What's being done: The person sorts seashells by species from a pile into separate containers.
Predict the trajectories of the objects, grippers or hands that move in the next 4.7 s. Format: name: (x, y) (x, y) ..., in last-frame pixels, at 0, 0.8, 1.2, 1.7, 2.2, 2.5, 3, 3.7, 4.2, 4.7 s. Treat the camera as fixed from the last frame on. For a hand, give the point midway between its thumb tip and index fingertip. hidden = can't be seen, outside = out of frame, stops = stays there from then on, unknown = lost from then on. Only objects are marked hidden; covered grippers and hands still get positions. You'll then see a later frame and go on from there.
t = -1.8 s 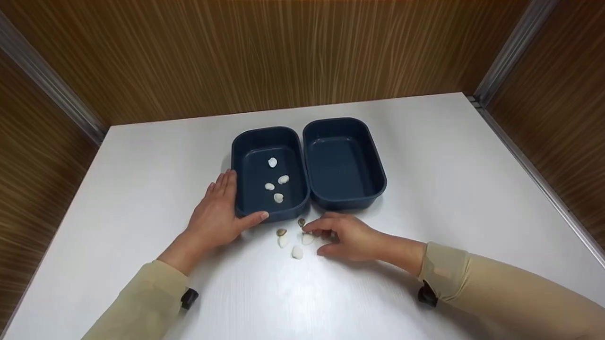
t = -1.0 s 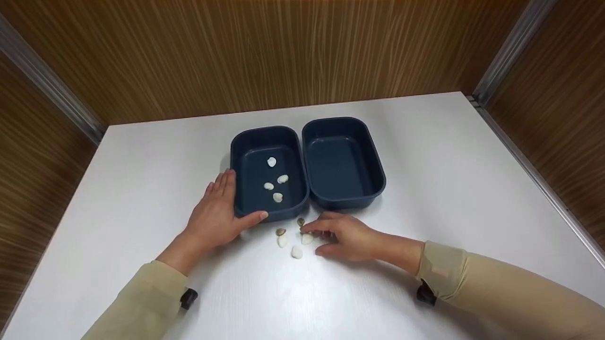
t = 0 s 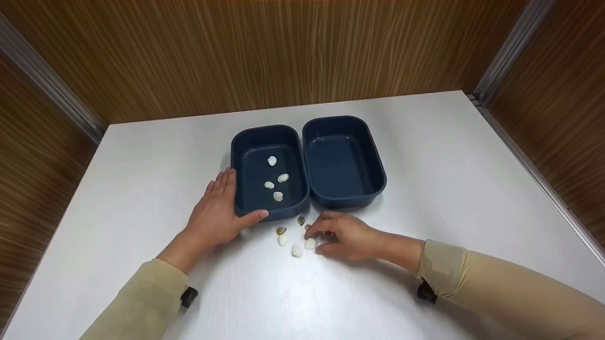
white seashell: (310, 244) (310, 244) (310, 245) (312, 248) (313, 248) (315, 248) (318, 249) stops
right hand: (317, 242) (316, 243) (316, 244) (317, 247) (319, 247) (321, 247) (324, 247) stops

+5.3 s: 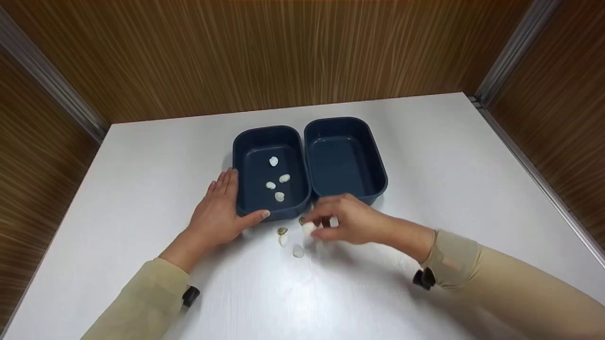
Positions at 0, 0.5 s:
white seashell: (309, 228) (278, 173)
right hand: (314, 227) (285, 173)

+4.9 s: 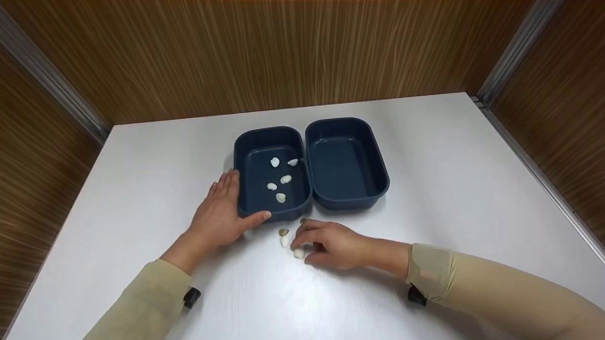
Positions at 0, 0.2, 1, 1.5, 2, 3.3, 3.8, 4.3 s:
white seashell: (299, 253) (299, 253) (301, 255) (303, 254) (303, 253) (308, 258) (306, 251) (298, 203)
right hand: (306, 252) (306, 252) (307, 253) (308, 253) (309, 254) (315, 256) (312, 249) (302, 205)

